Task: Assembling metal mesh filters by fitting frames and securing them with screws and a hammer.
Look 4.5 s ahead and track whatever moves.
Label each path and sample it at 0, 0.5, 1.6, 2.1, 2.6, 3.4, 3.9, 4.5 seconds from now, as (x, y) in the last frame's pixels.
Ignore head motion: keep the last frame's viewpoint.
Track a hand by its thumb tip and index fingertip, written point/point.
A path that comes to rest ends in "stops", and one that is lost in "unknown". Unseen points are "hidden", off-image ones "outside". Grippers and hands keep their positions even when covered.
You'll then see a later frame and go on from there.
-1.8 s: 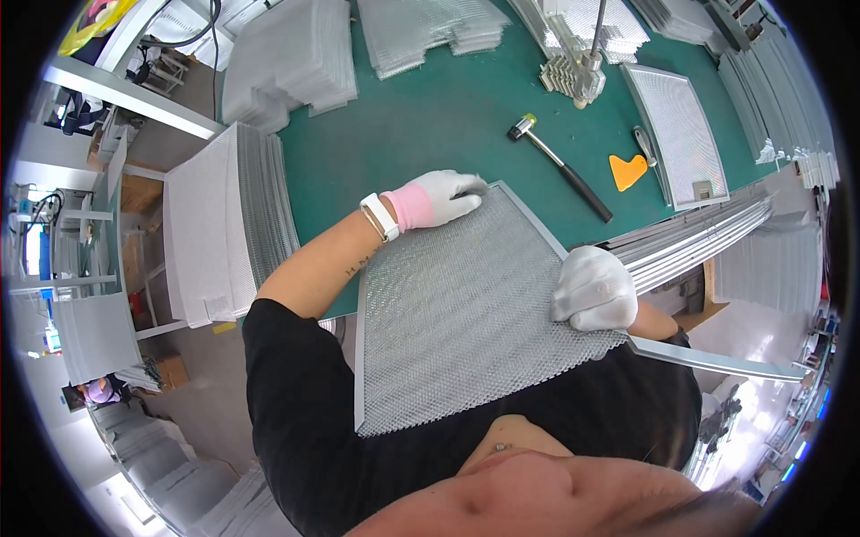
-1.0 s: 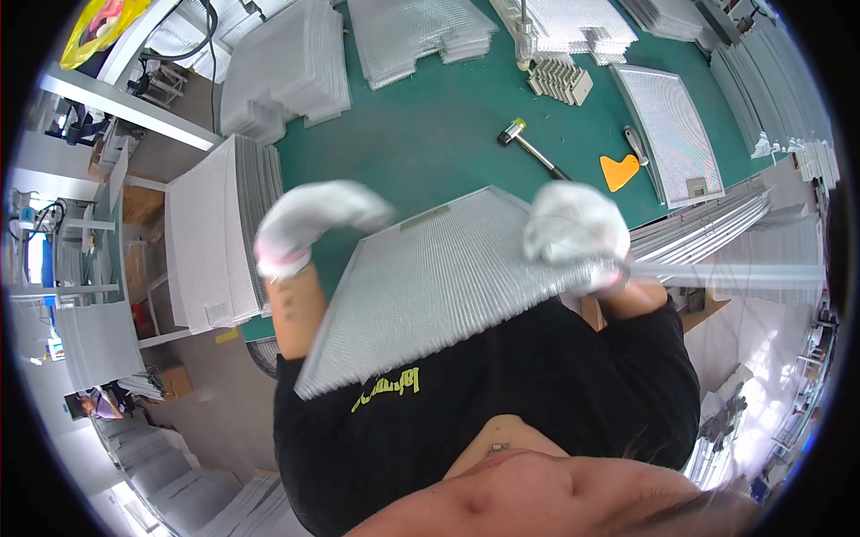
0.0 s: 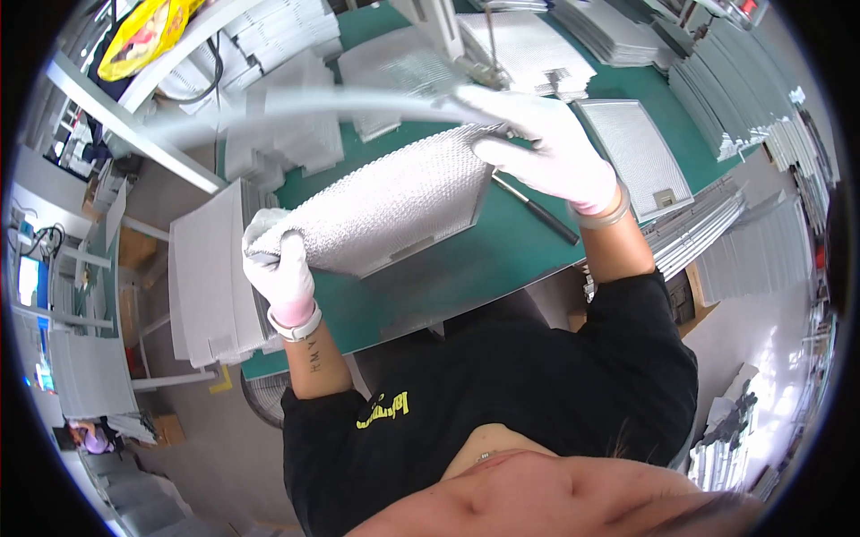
framed metal mesh filter: (396, 208) (396, 218) (391, 227) (391, 225) (383, 223) (376, 238) stops
left hand: (296, 230)/(289, 224) (264, 228)/(254, 204) (239, 233)/(220, 222) (236, 235)/(217, 223) (267, 222)/(246, 204) (299, 222)/(273, 210) (304, 225)/(267, 211) (300, 233)/(257, 215)
right hand: (480, 147)/(463, 90) (474, 174)/(422, 146) (359, 201)/(303, 204) (354, 195)/(298, 193) (391, 179)/(332, 180) (403, 164)/(353, 157) (405, 171)/(352, 172) (407, 178)/(349, 183)

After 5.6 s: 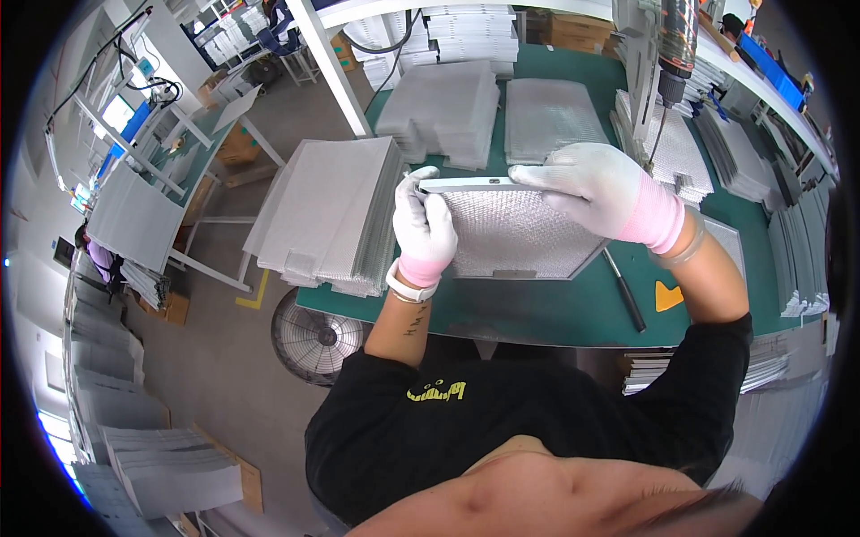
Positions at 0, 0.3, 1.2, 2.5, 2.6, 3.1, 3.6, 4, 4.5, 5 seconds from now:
framed metal mesh filter: (511, 232) (509, 233) (509, 252) (556, 237) (552, 249) (530, 241) (516, 237) (525, 234) (532, 232) (525, 232)
black-handled mallet: (619, 282) (619, 282) (619, 282) (619, 282) (619, 282) (619, 282) (619, 282) (616, 285) (742, 275) (679, 281)
left hand: (428, 194)/(425, 167) (454, 194)/(433, 166) (437, 200)/(408, 161) (566, 211)/(555, 184) (569, 232)/(572, 202) (591, 248)/(584, 229) (609, 266)/(605, 241) (627, 257)/(624, 243) (630, 250)/(637, 205) (630, 248)/(636, 198)
right hand: (557, 195)/(521, 174) (551, 193)/(524, 172) (459, 201)/(462, 187) (614, 227)/(621, 208) (610, 242)/(614, 224) (610, 256)/(617, 235) (594, 271)/(616, 234) (617, 300)/(627, 276) (720, 325)/(738, 279) (697, 334)/(697, 291)

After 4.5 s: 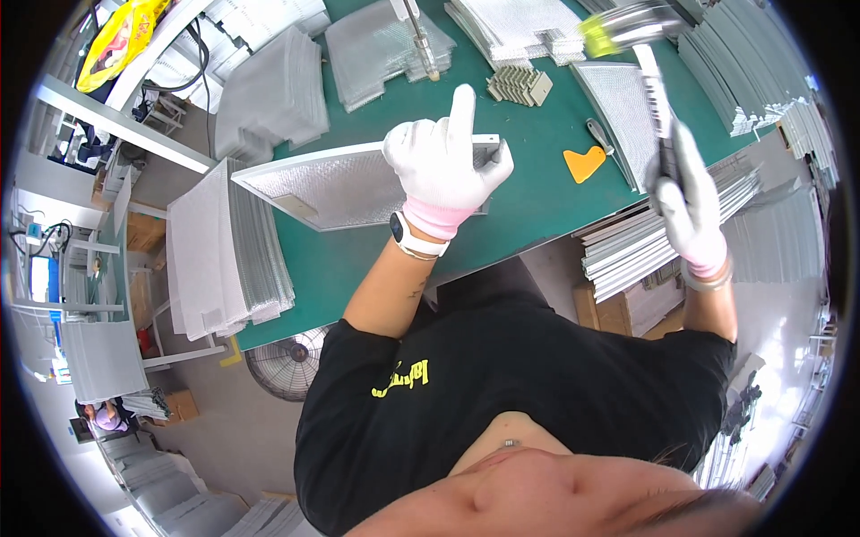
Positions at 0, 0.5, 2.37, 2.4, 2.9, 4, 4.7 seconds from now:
framed metal mesh filter: (360, 185) (357, 187) (442, 256) (443, 260) (458, 270) (457, 286) (457, 289)
black-handled mallet: (660, 114) (575, 150) hidden hidden (498, 184) stops
yellow plastic scraper: (583, 164) (583, 164) (583, 164) (583, 164) (583, 164) (460, 222) (427, 229)
left hand: (495, 142)/(468, 90) (495, 139)/(465, 82) (429, 154)/(434, 150) (426, 155)/(433, 153) (425, 158)/(448, 170) (443, 198)/(451, 187) (449, 188)/(461, 188)
right hand: (653, 186)/(655, 121) (629, 204)/(604, 154) (494, 148)/(483, 117) (492, 153)/(480, 123) (518, 172)/(506, 147) (490, 232)/(481, 210) (436, 243)/(443, 228)

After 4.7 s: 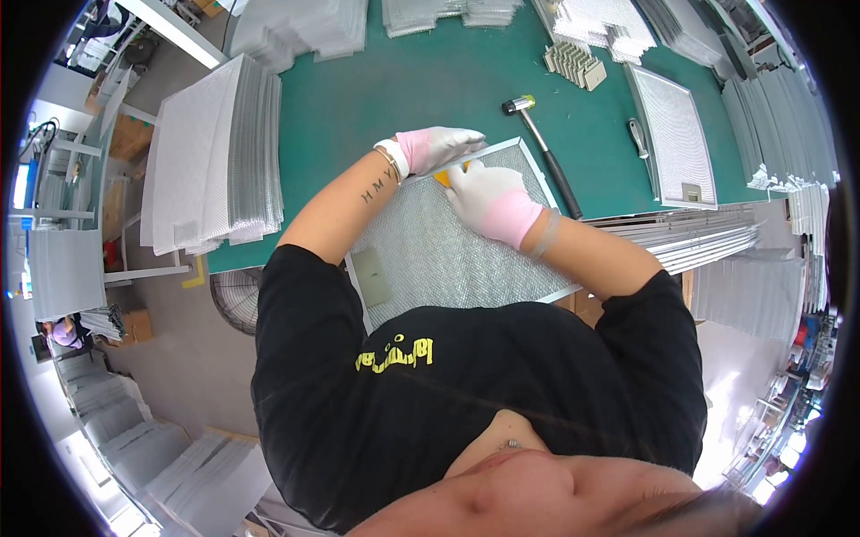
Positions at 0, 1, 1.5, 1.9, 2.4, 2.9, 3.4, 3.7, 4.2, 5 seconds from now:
framed metal mesh filter: (460, 246) (438, 135) (365, 122) (362, 120) (359, 119) (357, 144) (316, 99) (281, 63) (357, 103) (421, 185)
yellow plastic scraper: (450, 175) (609, 155) stops
orange power screwdriver with gray screw feeder: outside outside outside outside outside outside outside (479, 38) outside outside
left hand: (479, 139)/(487, 144) (483, 64)/(506, 30) (538, 124)/(517, 91) (537, 105)/(518, 96) (532, 106)/(519, 103) (543, 100)/(538, 88) (528, 102)/(516, 92) (537, 109)/(517, 98) (502, 135)/(495, 129) (363, 117)/(345, 108)
right hand: (455, 191)/(464, 178) (566, 161)/(545, 142) (580, 114)/(574, 82) unknown

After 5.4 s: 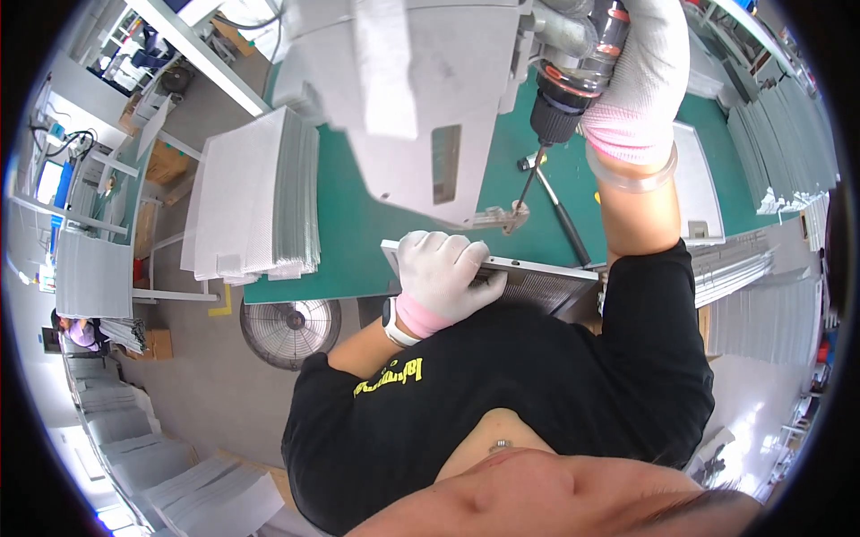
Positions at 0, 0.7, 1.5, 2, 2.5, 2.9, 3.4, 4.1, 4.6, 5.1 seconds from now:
framed metal mesh filter: (508, 282) (522, 303) (569, 314) (545, 292) (462, 228) (454, 234) (453, 237) (451, 241) (454, 236) (459, 216)
black-handled mallet: (558, 207) (558, 207) (558, 207) (558, 207) (558, 207) (558, 207) (447, 175) (405, 190) (410, 171) (550, 168)
orange power screwdriver with gray screw feeder: (484, 74) (490, 142) (515, 195) (516, 143) (641, 48) (512, 41) stops
left hand: (492, 267)/(480, 254) (500, 288)/(508, 261) (509, 299)/(509, 275) (514, 280)/(522, 243) (444, 158)/(432, 127) (376, 319)/(379, 310) (420, 341)/(415, 319) (420, 330)/(416, 310) (411, 315)/(420, 306) (408, 318)/(414, 304)
right hand: outside (677, 80)/outside (579, 172)/(494, 111) (618, 91)/(498, 47) unknown

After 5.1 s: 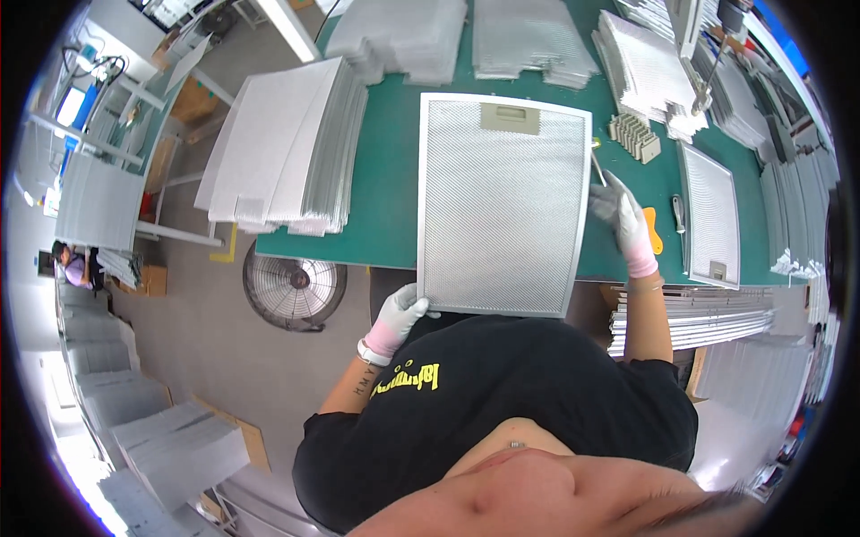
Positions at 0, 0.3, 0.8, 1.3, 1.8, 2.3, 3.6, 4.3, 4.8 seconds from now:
framed metal mesh filter: (501, 204) (516, 228) (519, 234) (517, 234) (568, 267) (728, 205) (707, 214) stops
notched metal mesh sheet: (271, 145) (271, 145) (271, 145) (271, 145) (271, 145) (271, 145) (240, 134) (252, 125) (260, 131)
left hand: (427, 298)/(434, 285) (414, 221)/(428, 204) (413, 157)/(433, 151) (417, 151)/(447, 146) (527, 214)/(526, 210) (282, 194)/(253, 184) (262, 139)/(231, 125) (220, 142)/(193, 151) (216, 143)/(201, 151)
right hand: (613, 195)/(605, 171) (601, 211)/(605, 184) unknown

